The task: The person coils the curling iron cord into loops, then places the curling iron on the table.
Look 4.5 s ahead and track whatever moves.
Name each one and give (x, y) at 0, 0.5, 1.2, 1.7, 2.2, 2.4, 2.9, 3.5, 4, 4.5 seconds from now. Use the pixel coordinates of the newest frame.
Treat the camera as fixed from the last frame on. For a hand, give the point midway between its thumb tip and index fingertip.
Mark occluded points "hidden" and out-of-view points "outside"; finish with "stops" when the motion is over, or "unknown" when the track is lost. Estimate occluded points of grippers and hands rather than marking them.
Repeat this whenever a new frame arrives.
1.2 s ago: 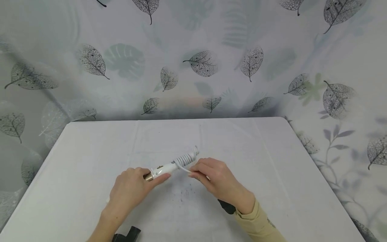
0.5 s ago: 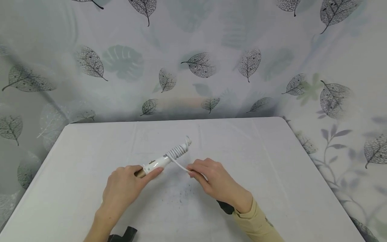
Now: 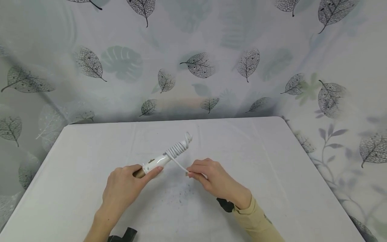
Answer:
white curling iron with cord: (156, 163) (160, 167) (166, 173) (169, 183) (170, 187) (171, 189) (172, 192) (168, 177) (160, 166) (165, 171)
left hand: (153, 177) (155, 181) (161, 186) (162, 195) (167, 200) (167, 201) (164, 203) (162, 190) (159, 179) (164, 182)
right hand: (189, 176) (190, 177) (192, 174) (195, 167) (194, 170) (195, 171) (203, 170) (188, 173) (183, 169) (185, 175)

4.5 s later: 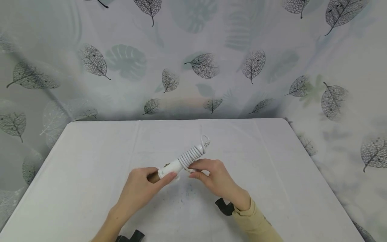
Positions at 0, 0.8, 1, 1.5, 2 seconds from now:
white curling iron with cord: (169, 170) (178, 184) (180, 188) (182, 183) (183, 185)
left hand: (168, 181) (176, 189) (176, 191) (177, 188) (175, 191)
right hand: (190, 175) (203, 178) (203, 181) (200, 171) (199, 173)

